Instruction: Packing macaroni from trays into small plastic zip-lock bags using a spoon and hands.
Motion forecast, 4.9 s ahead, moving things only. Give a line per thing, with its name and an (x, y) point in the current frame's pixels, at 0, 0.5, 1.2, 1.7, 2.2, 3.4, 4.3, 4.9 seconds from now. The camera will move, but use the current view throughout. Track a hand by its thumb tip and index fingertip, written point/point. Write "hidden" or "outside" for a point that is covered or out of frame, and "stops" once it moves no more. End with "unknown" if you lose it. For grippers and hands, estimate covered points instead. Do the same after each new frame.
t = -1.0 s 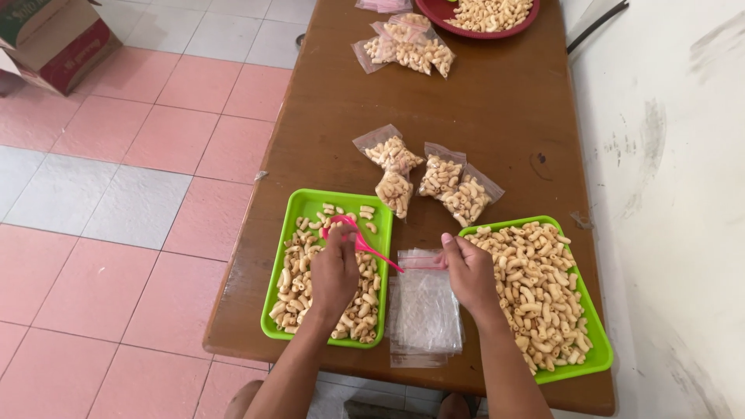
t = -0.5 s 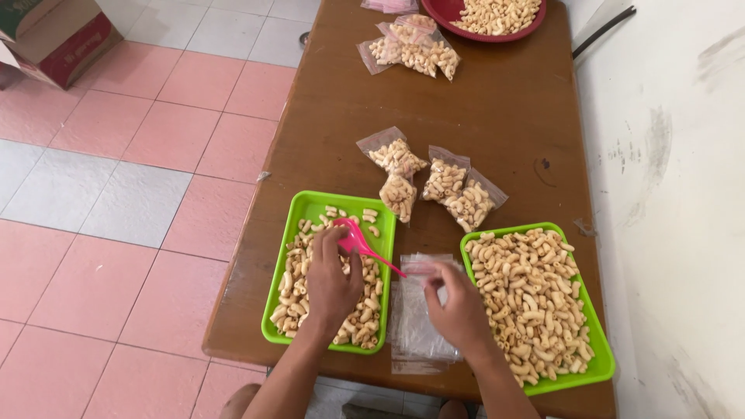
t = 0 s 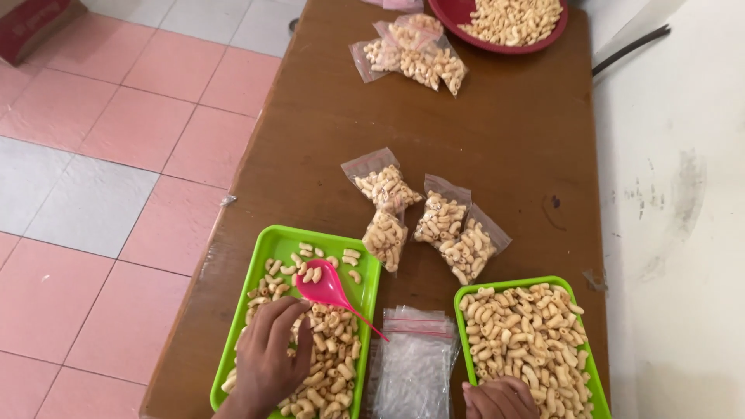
empty clear zip-lock bag: (416, 361) (416, 361) (416, 361) (416, 361) (416, 361) (409, 392) (413, 418) outside
left hand: (306, 318)/(306, 306) (270, 305)/(270, 295) (276, 388)/(262, 399) (341, 393)/(343, 385) (348, 406)/(354, 406) outside (386, 405)/(403, 382) outside
right hand: (474, 387)/(467, 392) (486, 380)/(486, 374) (506, 379)/(503, 374) (420, 401)/(422, 370) (424, 364)/(428, 365) (439, 393)/(432, 388) outside outside/(450, 348)

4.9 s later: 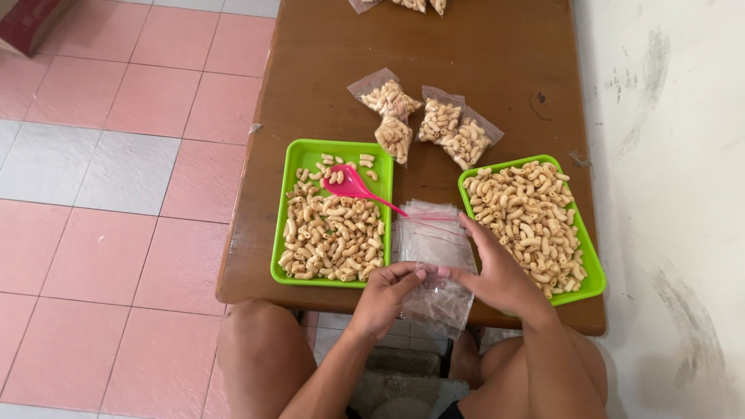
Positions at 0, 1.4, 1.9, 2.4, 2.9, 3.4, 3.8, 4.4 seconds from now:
empty clear zip-lock bag: (440, 285) (490, 208) (489, 215) (429, 219) (427, 206) (419, 196) (432, 189) (439, 171)
left hand: (425, 273)/(435, 268) (427, 275)/(416, 254) (424, 280)/(409, 250) (430, 224)/(441, 203) (415, 207)/(419, 196) (408, 227)/(402, 187) (403, 217)/(406, 207) (397, 198)/(389, 183)
right hand: (439, 270)/(461, 213) (510, 210)/(510, 211) (512, 219)/(506, 217) (448, 231)/(441, 228) (433, 212)/(437, 192) (443, 200)/(444, 197) (466, 194)/(461, 188) (478, 195)/(477, 168)

